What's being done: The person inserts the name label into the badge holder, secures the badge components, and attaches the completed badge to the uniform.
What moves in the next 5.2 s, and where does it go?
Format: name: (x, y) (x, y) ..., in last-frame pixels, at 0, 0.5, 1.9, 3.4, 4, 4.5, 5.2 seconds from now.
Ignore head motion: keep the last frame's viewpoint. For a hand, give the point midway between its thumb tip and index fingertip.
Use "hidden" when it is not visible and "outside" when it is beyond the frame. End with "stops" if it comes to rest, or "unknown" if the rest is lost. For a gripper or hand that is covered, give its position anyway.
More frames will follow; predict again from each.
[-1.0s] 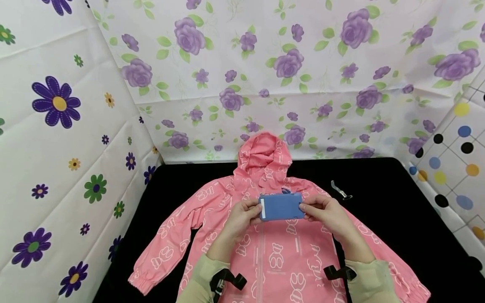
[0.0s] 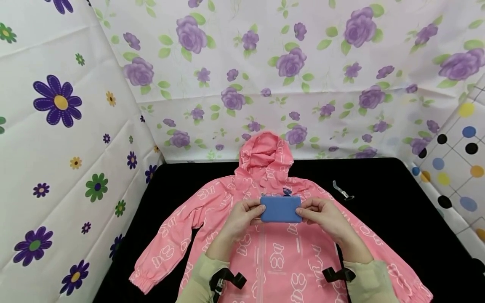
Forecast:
right hand: (293, 210) (292, 210) (291, 208) (338, 189) (339, 195) stops

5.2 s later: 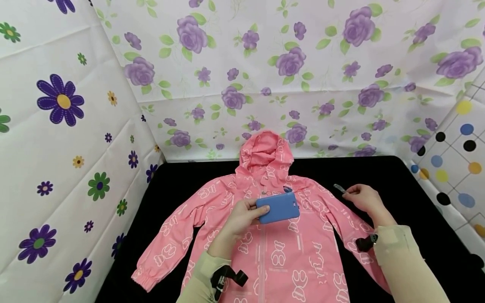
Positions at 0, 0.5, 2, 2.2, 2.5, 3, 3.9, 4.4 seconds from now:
metal badge clip with clear strap: (342, 189) (342, 190) (320, 190) (317, 189) (313, 192) (309, 195) (307, 197) (305, 198)
right hand: (340, 193) (340, 192) (320, 186) (315, 185) (310, 189) (303, 193) (302, 192) (300, 190)

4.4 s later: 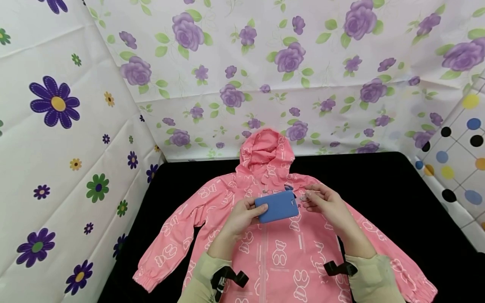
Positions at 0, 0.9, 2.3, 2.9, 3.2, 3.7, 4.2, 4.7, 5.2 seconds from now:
blue badge holder: (277, 206) (276, 206) (276, 216) (277, 219) (276, 222) (268, 230) (266, 224) stops
metal badge clip with clear strap: (305, 197) (300, 198) (288, 206) (286, 208) (285, 209) (282, 212) (281, 209) stops
left hand: (265, 203) (265, 202) (270, 201) (271, 207) (272, 211) (275, 215) (272, 213) stops
right hand: (301, 188) (297, 189) (289, 201) (286, 204) (285, 205) stops

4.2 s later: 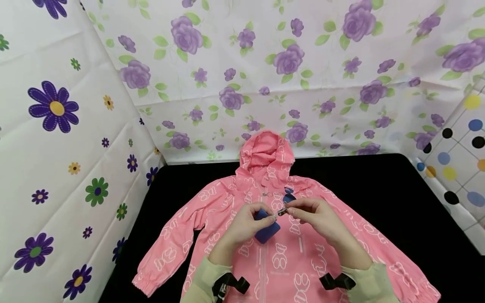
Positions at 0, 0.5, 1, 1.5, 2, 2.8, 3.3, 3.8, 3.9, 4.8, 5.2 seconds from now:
blue badge holder: (266, 227) (266, 228) (264, 230) (262, 229) (266, 226) (270, 233) (270, 225) (270, 236) (272, 237) (276, 233) (276, 232)
metal badge clip with clear strap: (281, 212) (281, 214) (280, 210) (277, 206) (276, 203) (285, 207) (288, 210) (290, 213) (291, 214) (287, 203) (285, 201)
right hand: (283, 207) (282, 210) (282, 209) (281, 206) (281, 204) (286, 203) (289, 204) (289, 204) (289, 205) (293, 192) (292, 194)

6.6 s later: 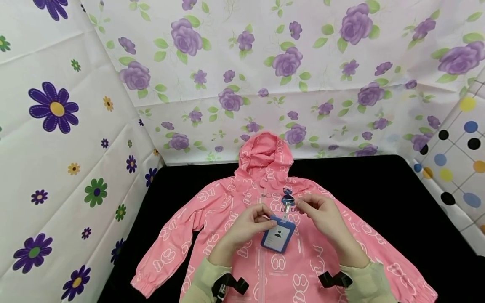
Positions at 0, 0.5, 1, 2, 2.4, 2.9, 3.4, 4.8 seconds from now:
blue badge holder: (278, 235) (282, 238) (285, 241) (273, 242) (271, 244) (271, 245) (270, 244) (231, 225)
metal badge clip with clear strap: (288, 209) (283, 211) (283, 212) (277, 214) (276, 215) (275, 216) (275, 215) (235, 200)
left hand: (272, 219) (269, 202) (276, 202) (272, 204) (271, 204) (270, 204) (269, 204) (233, 189)
right hand: (291, 200) (287, 202) (285, 203) (281, 206) (280, 207) (280, 207) (280, 207) (249, 193)

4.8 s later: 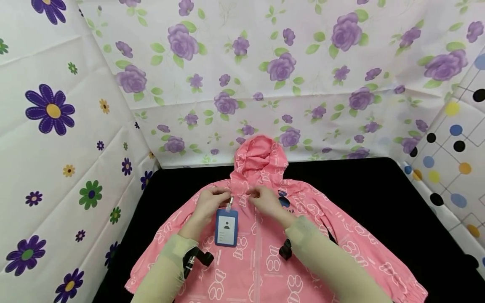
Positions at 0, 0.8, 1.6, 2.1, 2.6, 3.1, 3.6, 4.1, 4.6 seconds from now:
blue badge holder: (227, 227) (229, 235) (232, 233) (238, 232) stops
metal badge clip with clear strap: (230, 202) (234, 210) (237, 209) (239, 207) (239, 207) (240, 206) stops
left hand: (228, 191) (234, 200) stops

